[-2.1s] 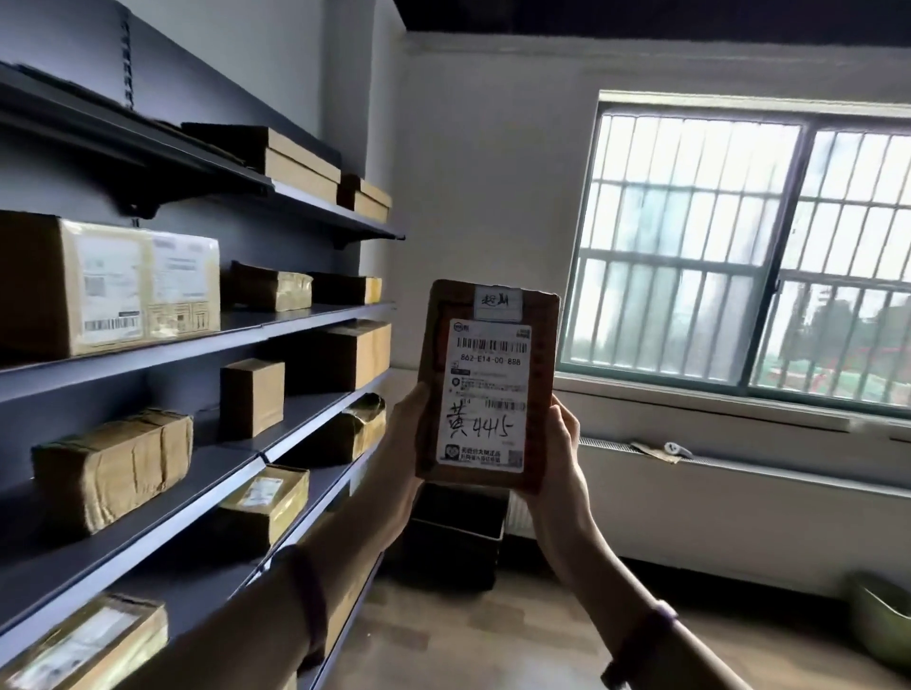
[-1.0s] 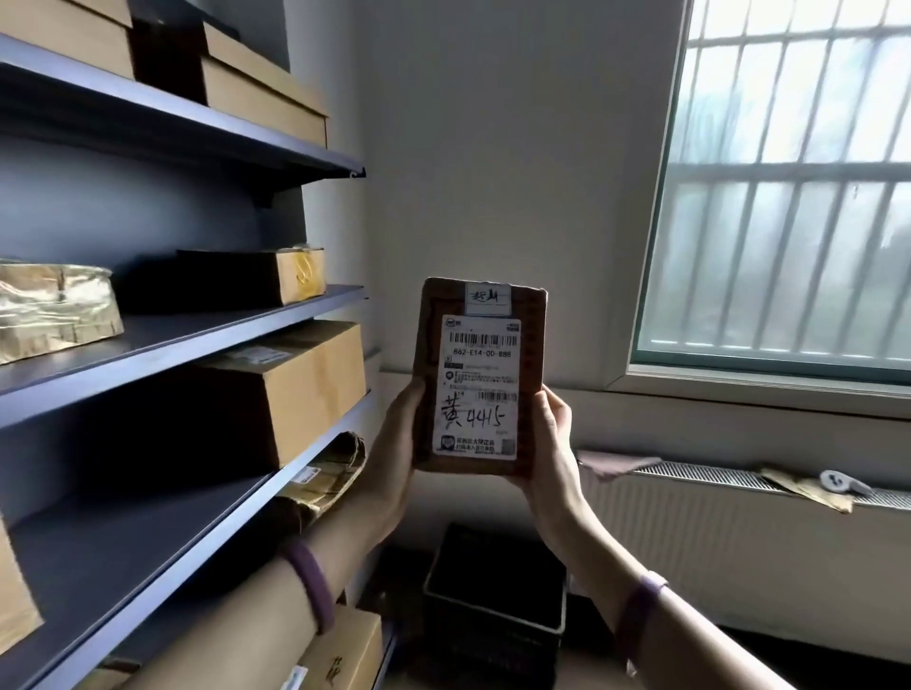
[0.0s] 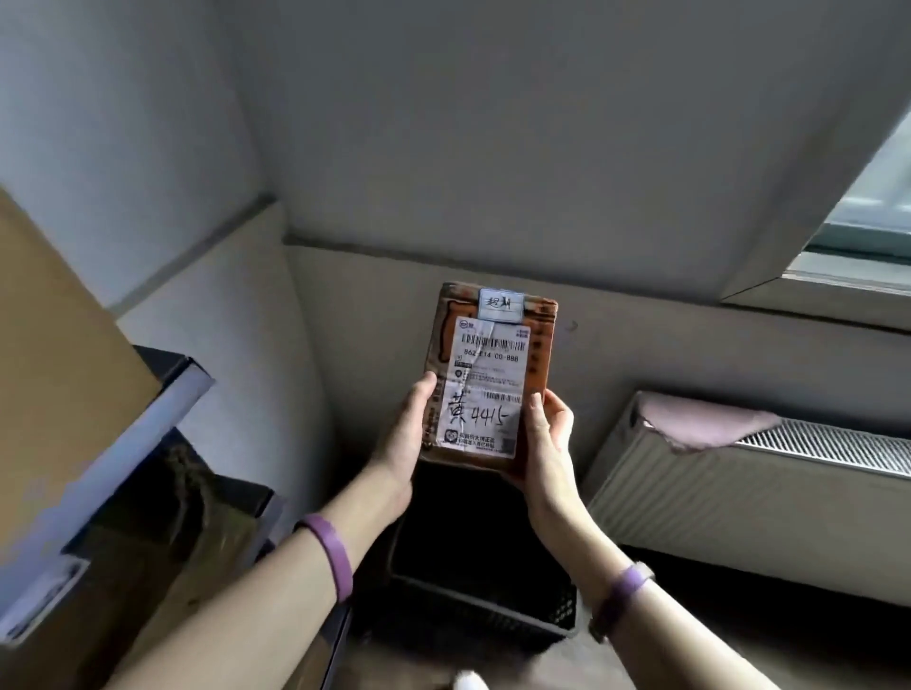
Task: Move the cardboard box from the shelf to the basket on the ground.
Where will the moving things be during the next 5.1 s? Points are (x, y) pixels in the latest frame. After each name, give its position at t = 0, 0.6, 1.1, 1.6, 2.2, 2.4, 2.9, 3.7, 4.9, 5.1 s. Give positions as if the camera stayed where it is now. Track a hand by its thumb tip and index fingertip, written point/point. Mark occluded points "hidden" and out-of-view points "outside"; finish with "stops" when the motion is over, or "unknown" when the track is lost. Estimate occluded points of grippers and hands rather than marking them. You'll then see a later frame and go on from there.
small orange box with white label: (488, 377) (464, 513) (440, 518) (440, 515) (442, 492) (442, 492) hidden hidden hidden hidden
left hand: (440, 372)/(468, 387) (439, 503)/(443, 509) (437, 529)/(434, 513) (441, 518)/(435, 510) (420, 391)/(414, 387) (382, 329)/(382, 324) unknown
right hand: (528, 396)/(526, 387) (478, 513)/(479, 508) (448, 523)/(453, 520) (446, 517)/(461, 517) (420, 403)/(421, 405) (377, 345)/(374, 343) outside unknown

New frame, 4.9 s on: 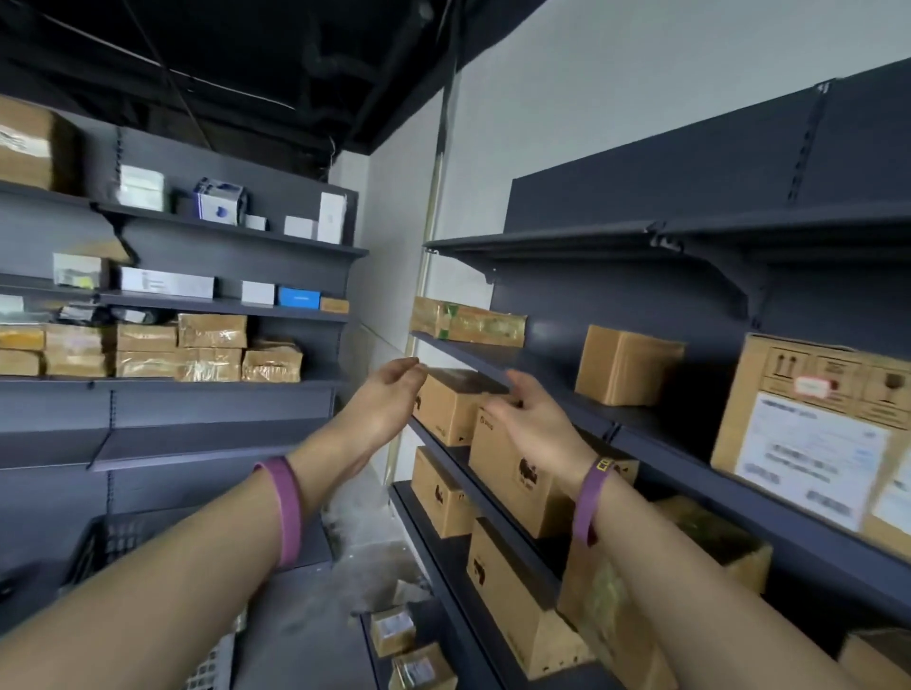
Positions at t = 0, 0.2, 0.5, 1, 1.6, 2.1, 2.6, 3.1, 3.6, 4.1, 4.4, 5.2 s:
taped cardboard box with green tree print: (467, 323) (467, 323) (467, 323) (467, 323) (460, 327) (461, 330) (467, 343) (477, 318) (478, 311) (466, 299) (470, 305) (479, 312)
left hand: (424, 360)/(423, 352) (400, 334)/(403, 330) (385, 329)/(386, 324) (396, 299)/(398, 298) (415, 311)/(418, 314) (404, 283)/(425, 312) (402, 299)/(404, 309) (383, 292)/(400, 284) (373, 260)/(398, 278) (377, 275)/(391, 283) (374, 301)/(393, 280) (389, 323)/(394, 296)
right hand: (484, 390)/(501, 364) (447, 348)/(470, 330) (430, 334)/(449, 320) (429, 319)/(445, 309) (432, 318)/(449, 302) (401, 304)/(413, 295) (478, 296)/(483, 306) (465, 299)/(476, 295) (462, 313)/(471, 298) (423, 271)/(457, 284) (432, 303)/(460, 296) (450, 338)/(456, 314)

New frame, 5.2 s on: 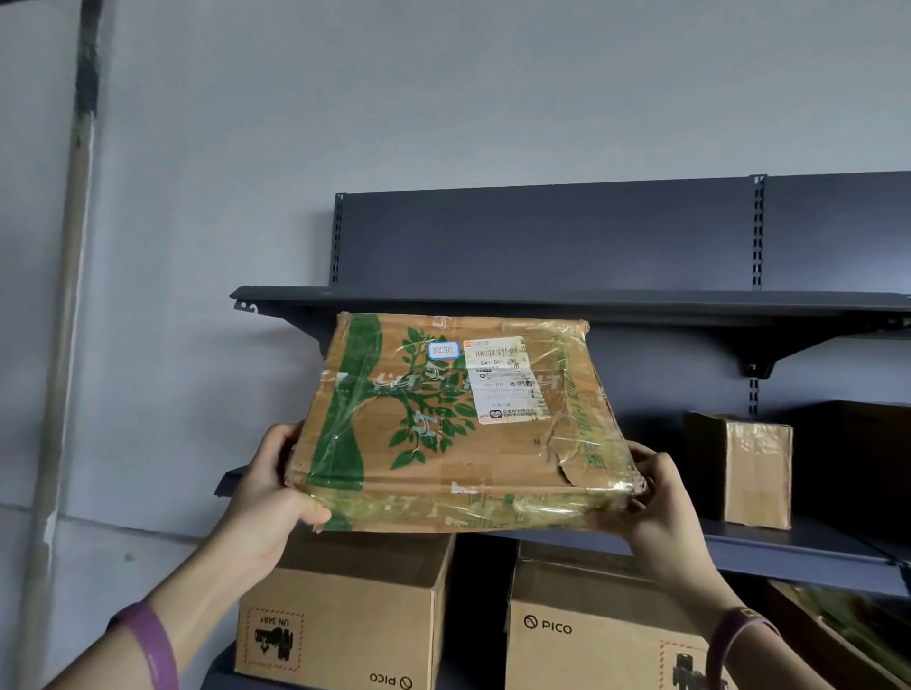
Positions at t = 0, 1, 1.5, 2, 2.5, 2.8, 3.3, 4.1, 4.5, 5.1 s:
taped cardboard box with green tree print: (463, 423) outside hidden hidden hidden hidden hidden hidden hidden hidden
left hand: (327, 522)/(329, 442) outside outside unknown

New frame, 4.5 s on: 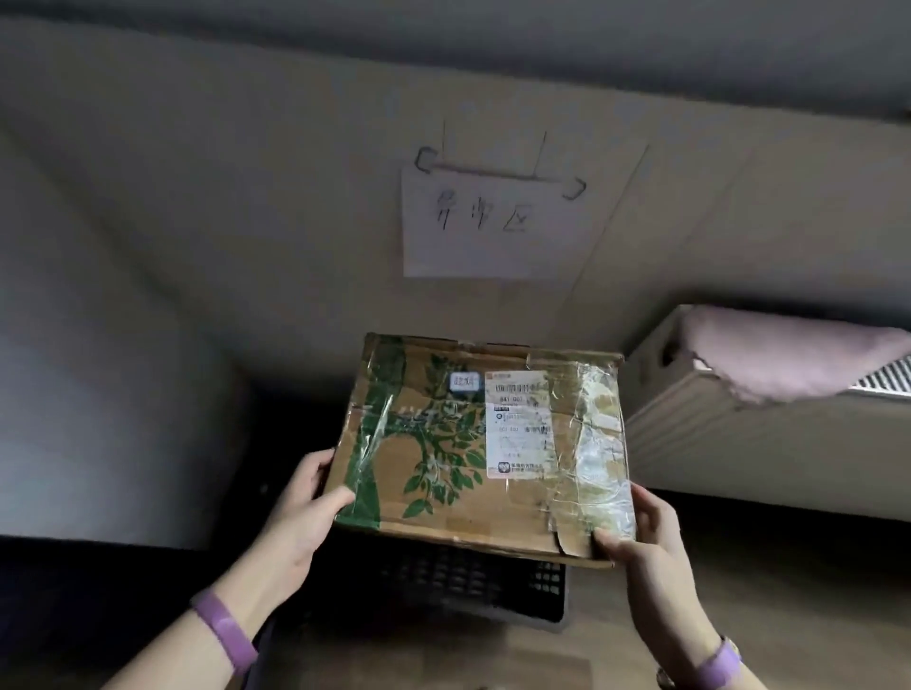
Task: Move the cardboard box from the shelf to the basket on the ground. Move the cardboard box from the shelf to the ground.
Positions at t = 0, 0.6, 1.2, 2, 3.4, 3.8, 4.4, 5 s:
taped cardboard box with green tree print: (484, 447) (481, 517) (472, 509) (432, 539) hidden hidden hidden hidden
left hand: (349, 498)/(353, 457) (406, 540)/(407, 508) (431, 526)/(414, 498) (312, 80)/(329, 67) unknown
right hand: (598, 544)/(613, 486) (530, 572)/(550, 537) (499, 550)/(507, 522) (470, 151)/(482, 129) unknown

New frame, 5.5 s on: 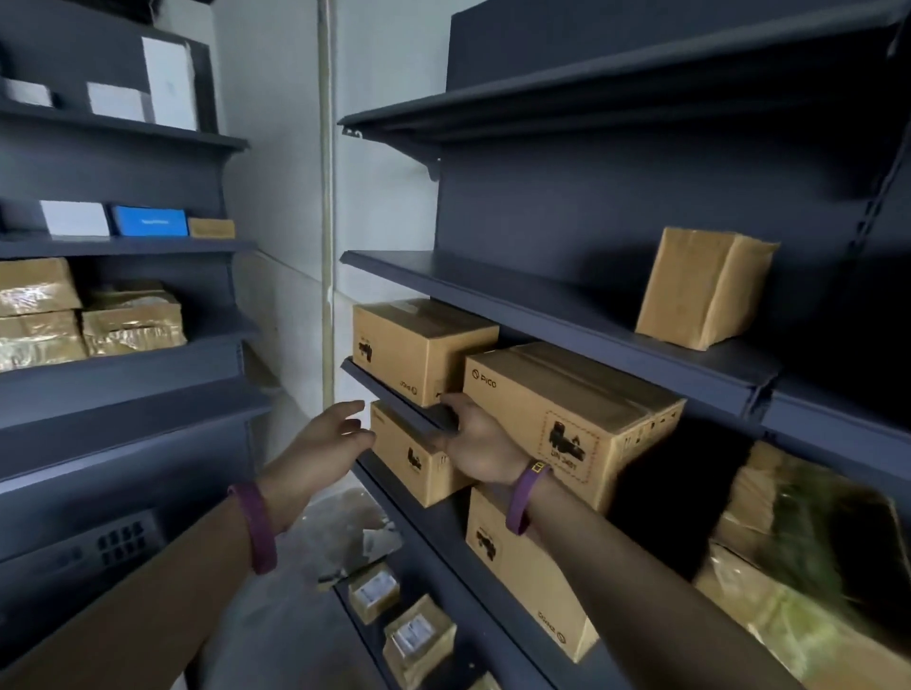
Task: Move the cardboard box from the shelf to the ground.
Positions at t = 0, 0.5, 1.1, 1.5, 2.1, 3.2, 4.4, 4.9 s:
PICO cardboard box with shipping labels: (421, 349) (421, 349) (403, 344) (418, 353) (397, 355) (312, 362) (292, 343) (339, 327)
left hand: (374, 428)/(366, 396) (323, 359)/(324, 343) (353, 305)/(347, 303) (375, 289)/(380, 302) (351, 303)/(355, 305) (229, 294)/(239, 320) (216, 365)/(227, 352) (215, 312)/(236, 322)
right hand: (427, 430)/(436, 394) (374, 348)/(388, 330) (420, 322)/(436, 325) (447, 332)/(462, 329) (423, 334)/(428, 334) (326, 390)/(355, 372) (250, 349)/(304, 317) (362, 347)/(386, 362)

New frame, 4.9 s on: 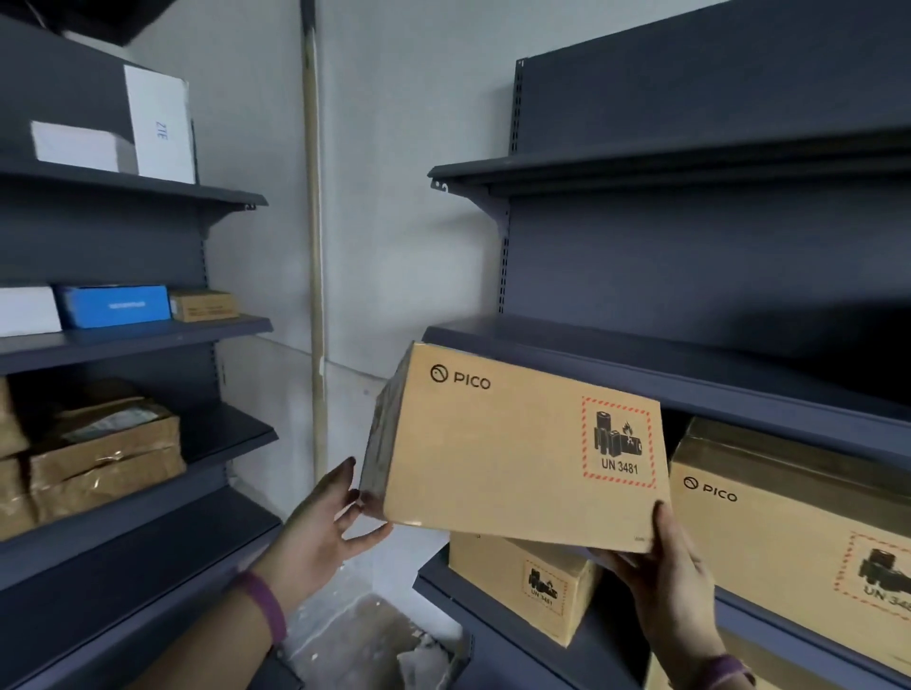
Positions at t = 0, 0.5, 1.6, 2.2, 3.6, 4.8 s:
PICO cardboard box with shipping labels: (515, 448) (486, 493) (487, 527) outside hidden hidden
left hand: (354, 460)/(365, 463) (382, 474)/(399, 481) (403, 496)/(406, 494) outside unknown
right hand: (659, 501)/(631, 501) (592, 469)/(591, 448) (579, 554)/(632, 497) unknown

